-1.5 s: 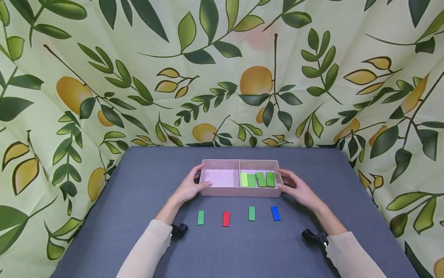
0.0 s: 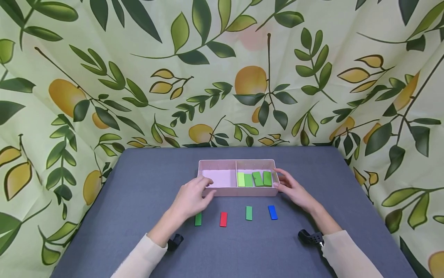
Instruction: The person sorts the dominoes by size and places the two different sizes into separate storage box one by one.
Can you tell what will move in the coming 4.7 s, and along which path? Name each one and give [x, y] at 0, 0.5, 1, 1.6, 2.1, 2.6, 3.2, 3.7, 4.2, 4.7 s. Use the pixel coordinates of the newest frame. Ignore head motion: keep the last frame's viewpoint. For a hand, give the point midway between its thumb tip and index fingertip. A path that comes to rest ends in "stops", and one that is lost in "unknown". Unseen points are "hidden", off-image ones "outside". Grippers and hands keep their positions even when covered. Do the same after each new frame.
small red domino: [223, 219] [223, 219] [224, 223] [226, 223] [225, 220] [226, 208] [228, 191] [228, 177] stops
left hand: [215, 191] [227, 214] [229, 227] [228, 227] [228, 223] [229, 211] [232, 193] [233, 178] [233, 175] [234, 179]

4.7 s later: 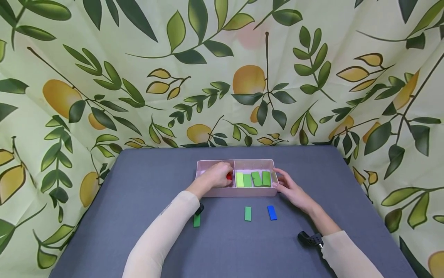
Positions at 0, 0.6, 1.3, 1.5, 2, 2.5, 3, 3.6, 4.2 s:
small green domino: [248, 214] [248, 214] [248, 214] [248, 214] [248, 214] [249, 216] [250, 216] [242, 206] [234, 194]
left hand: [233, 180] [235, 176] [239, 181] [243, 187] [253, 205] [256, 220] [256, 222] [253, 209] [234, 196]

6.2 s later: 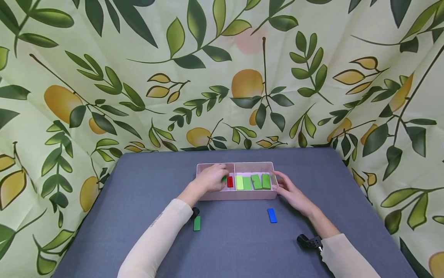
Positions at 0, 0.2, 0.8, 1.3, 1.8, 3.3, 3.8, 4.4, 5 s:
left hand: [227, 182] [227, 183] [229, 181] [228, 181] [226, 186] [204, 216] [204, 226] [204, 228] [207, 224]

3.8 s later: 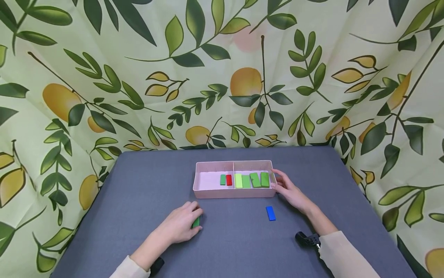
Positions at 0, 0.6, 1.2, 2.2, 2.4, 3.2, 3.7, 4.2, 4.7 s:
small green domino: [196, 222] [196, 222] [200, 219] [211, 196] [213, 192] [216, 177] stops
left hand: [203, 224] [203, 226] [206, 222] [216, 198] [217, 192] [220, 178] [221, 177] [221, 181] [223, 182]

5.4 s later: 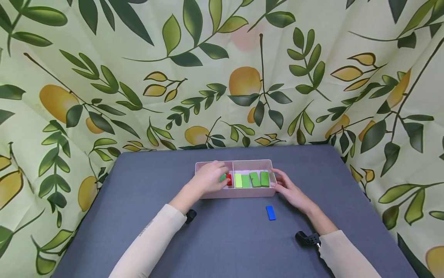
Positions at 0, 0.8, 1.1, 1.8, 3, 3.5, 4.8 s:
small blue domino: [271, 212] [271, 212] [271, 212] [273, 214] [257, 219] [245, 218] [223, 189]
left hand: [229, 178] [258, 198] [268, 210] [276, 221] [262, 224] [250, 221] [226, 192]

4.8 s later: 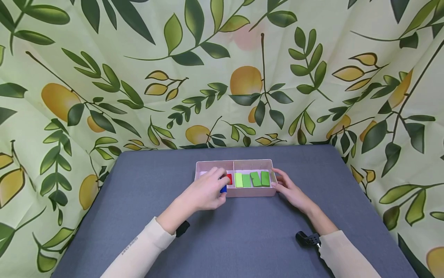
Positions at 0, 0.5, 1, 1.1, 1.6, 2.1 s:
small blue domino: [223, 188] [216, 178] [213, 175] stops
left hand: [227, 191] [220, 179] [216, 176] stops

